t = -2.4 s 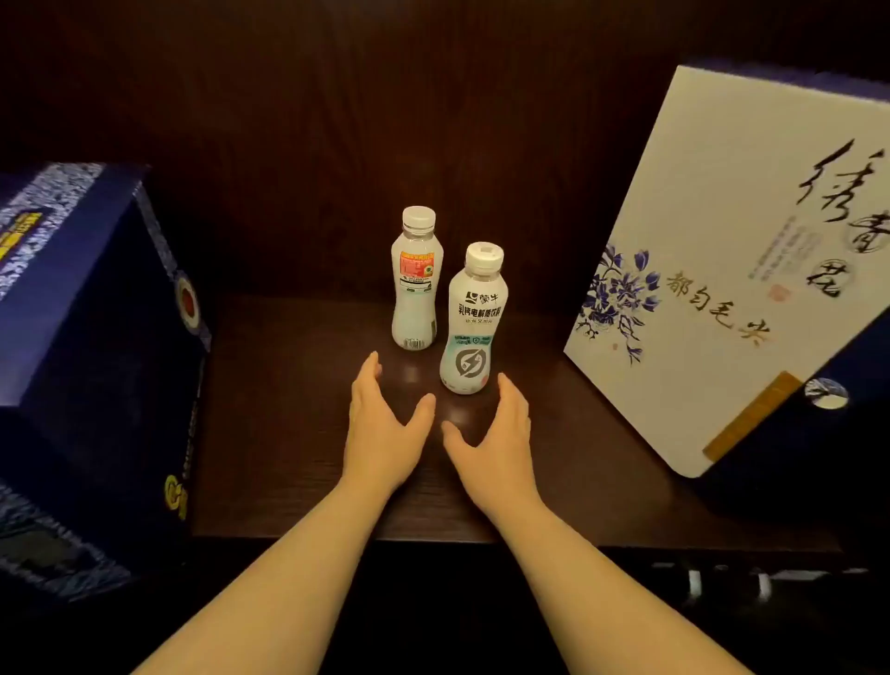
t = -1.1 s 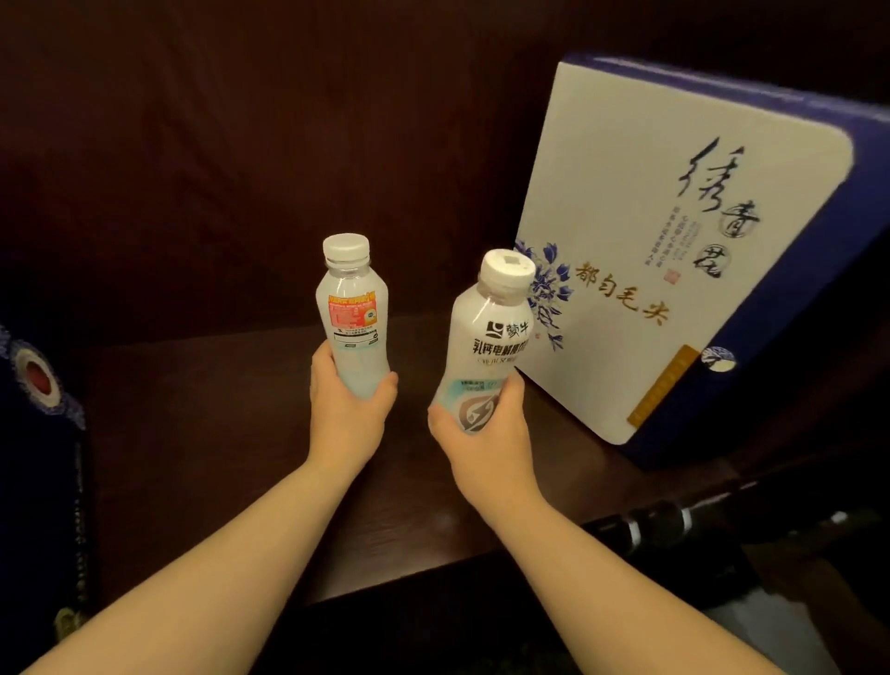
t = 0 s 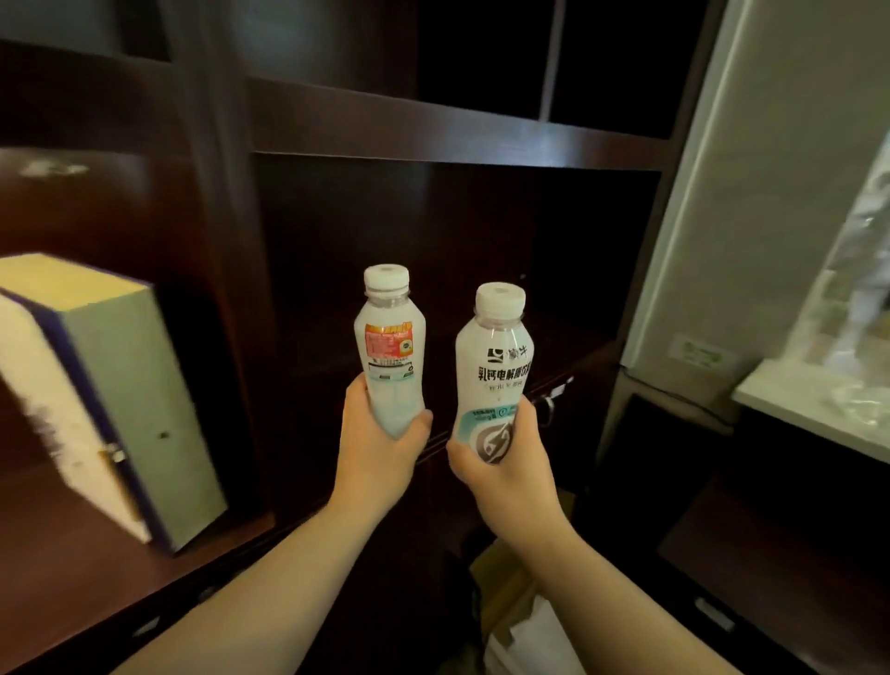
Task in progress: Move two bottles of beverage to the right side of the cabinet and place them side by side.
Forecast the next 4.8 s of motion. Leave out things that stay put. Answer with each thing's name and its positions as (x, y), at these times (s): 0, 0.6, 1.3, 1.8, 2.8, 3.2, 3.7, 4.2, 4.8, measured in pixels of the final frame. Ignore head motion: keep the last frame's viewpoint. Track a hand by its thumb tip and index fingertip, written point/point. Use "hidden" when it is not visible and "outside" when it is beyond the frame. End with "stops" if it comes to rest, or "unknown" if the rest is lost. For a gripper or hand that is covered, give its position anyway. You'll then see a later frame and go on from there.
white drink bottle with teal label: (392, 356) (482, 320) (483, 336) (484, 336) (488, 335) (486, 337) (486, 339) (491, 340) (497, 342)
white drink bottle with teal label: (492, 379) (544, 327) (525, 336) stops
left hand: (431, 415)/(386, 371) (500, 354)/(472, 332) (498, 359)/(473, 345) (496, 361)/(473, 346) (503, 360)/(481, 343) (502, 360)/(472, 352) (497, 365)/(476, 354) (502, 369)/(479, 355) (508, 373)/(484, 359)
right hand: (451, 444)/(485, 388) (515, 367)/(541, 338) (511, 367)/(521, 346) (509, 370)/(515, 349) (509, 368)/(515, 349) (510, 369)/(516, 350) (509, 369)/(516, 348) stops

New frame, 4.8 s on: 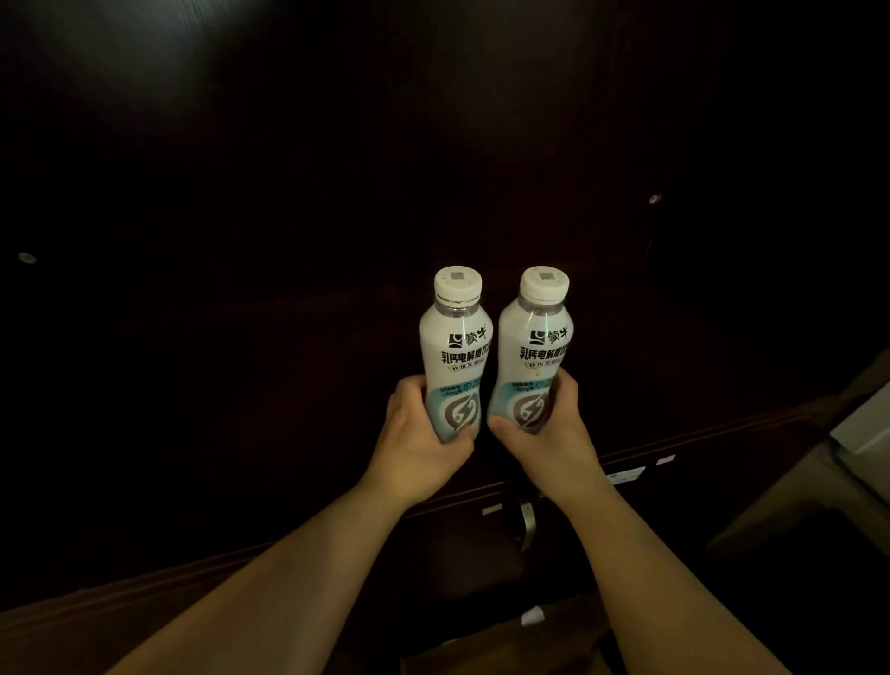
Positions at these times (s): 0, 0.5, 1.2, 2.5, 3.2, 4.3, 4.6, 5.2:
white drink bottle with teal label: (456, 359) (455, 362) (462, 381) (471, 383) (472, 382) (471, 383) stops
white drink bottle with teal label: (531, 355) (524, 352) (536, 367) (542, 369) (544, 369) (544, 370) (545, 371) (545, 382)
left hand: (474, 431)/(435, 382) (471, 437)/(437, 386) (482, 459)/(443, 400) (476, 471)/(451, 415) (478, 473)/(448, 406) (471, 469)/(451, 411) (478, 471)/(442, 395) (403, 499)/(376, 424)
right hand: (490, 424)/(537, 365) (491, 429)/(524, 372) (510, 453)/(529, 392) (512, 456)/(533, 396) (508, 455)/(538, 385) (510, 456)/(540, 394) (507, 453)/(547, 380) (514, 486)/(575, 420)

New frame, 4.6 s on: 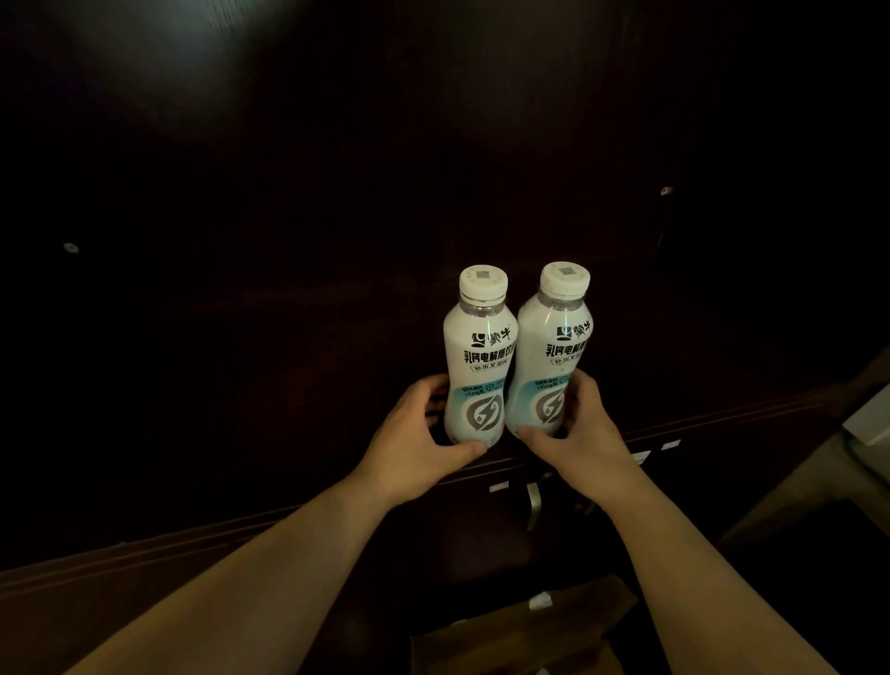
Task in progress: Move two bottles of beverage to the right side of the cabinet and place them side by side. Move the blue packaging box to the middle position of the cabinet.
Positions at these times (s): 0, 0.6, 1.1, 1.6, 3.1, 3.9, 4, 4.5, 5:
left hand: (485, 447)/(451, 376) (413, 468)/(389, 401) outside unknown
right hand: (513, 431)/(553, 363) (519, 460)/(578, 399) outside unknown

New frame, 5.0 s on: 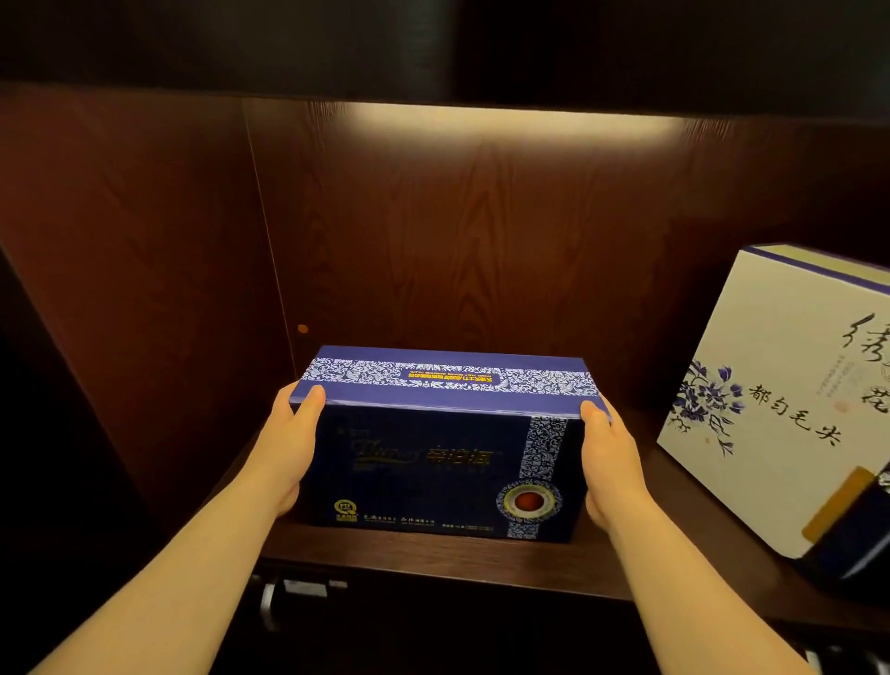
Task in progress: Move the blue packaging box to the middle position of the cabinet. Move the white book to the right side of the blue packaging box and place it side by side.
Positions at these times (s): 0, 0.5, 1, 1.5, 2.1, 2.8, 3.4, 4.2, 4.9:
blue packaging box: (445, 448) (445, 463) (442, 470) (437, 468) (435, 468) (434, 468) (403, 467) stops
left hand: (316, 386)/(315, 379) (311, 397)/(310, 389) (288, 405)/(308, 398) (285, 412)/(315, 411) (285, 414)/(314, 411) (284, 409)/(309, 406) (362, 391)/(365, 363) (756, 256)/(706, 251) (758, 272)/(730, 265)
right hand: (586, 406)/(572, 389) (593, 427)/(584, 404) (589, 432)/(580, 416) (596, 443)/(575, 433) (591, 447)/(569, 438) (591, 444)/(571, 439) (612, 448)/(603, 425) outside outside

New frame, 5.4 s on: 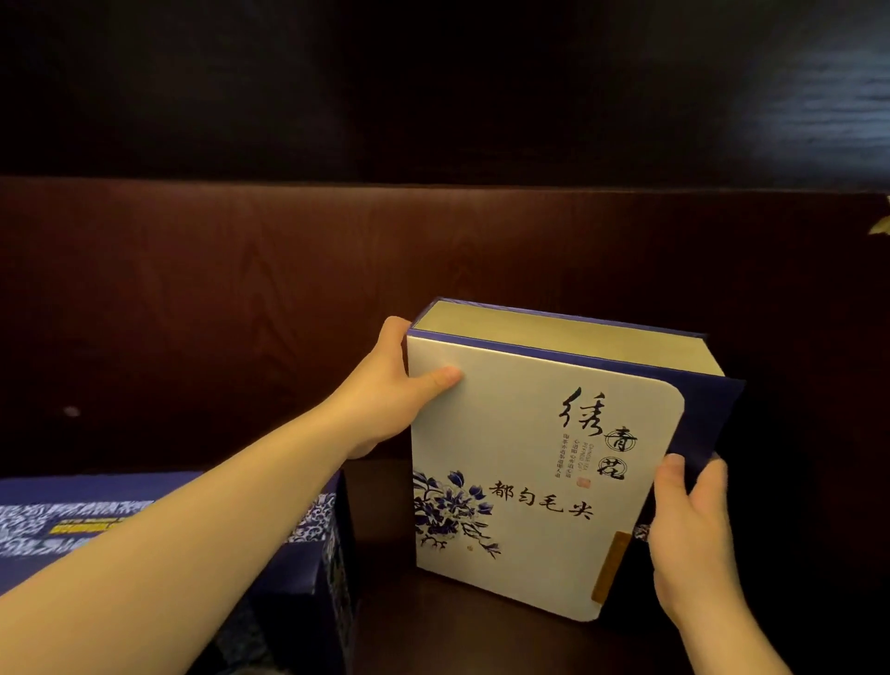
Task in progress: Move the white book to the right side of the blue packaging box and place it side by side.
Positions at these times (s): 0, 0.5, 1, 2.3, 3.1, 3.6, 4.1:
blue packaging box: (209, 585) (209, 585) (209, 585) (209, 585) (209, 585) (179, 578) (189, 578)
white and blue book-shaped box: (549, 466) (526, 509) (526, 532) (516, 550) (532, 519) (535, 509) (539, 500)
left hand: (455, 367)/(428, 335) (402, 428)/(378, 345) (387, 456)/(360, 366) (365, 482)/(341, 384) (101, 495)/(75, 459) outside outside
right hand: (670, 450)/(666, 441) (673, 464)/(656, 445) (680, 487)/(661, 464) (669, 497)/(648, 479) (681, 513)/(628, 491) (689, 515)/(621, 482) (682, 498)/(634, 481)

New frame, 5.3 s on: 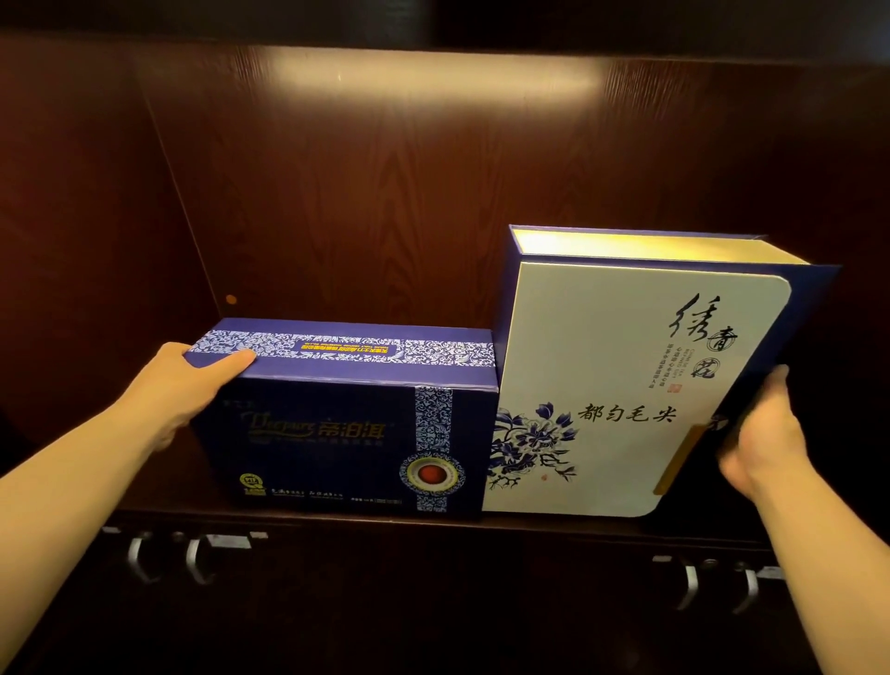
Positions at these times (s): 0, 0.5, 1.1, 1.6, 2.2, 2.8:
left hand: (253, 346)/(235, 367) (254, 347)/(233, 366) (195, 331)/(193, 351) (208, 347)/(216, 355) (441, 379)/(422, 315) (537, 353)/(517, 281)
right hand: (775, 364)/(721, 353) (772, 366)/(721, 354) (772, 386)/(729, 382) (750, 398)/(698, 396) (825, 274)/(774, 284) (794, 321)/(759, 329)

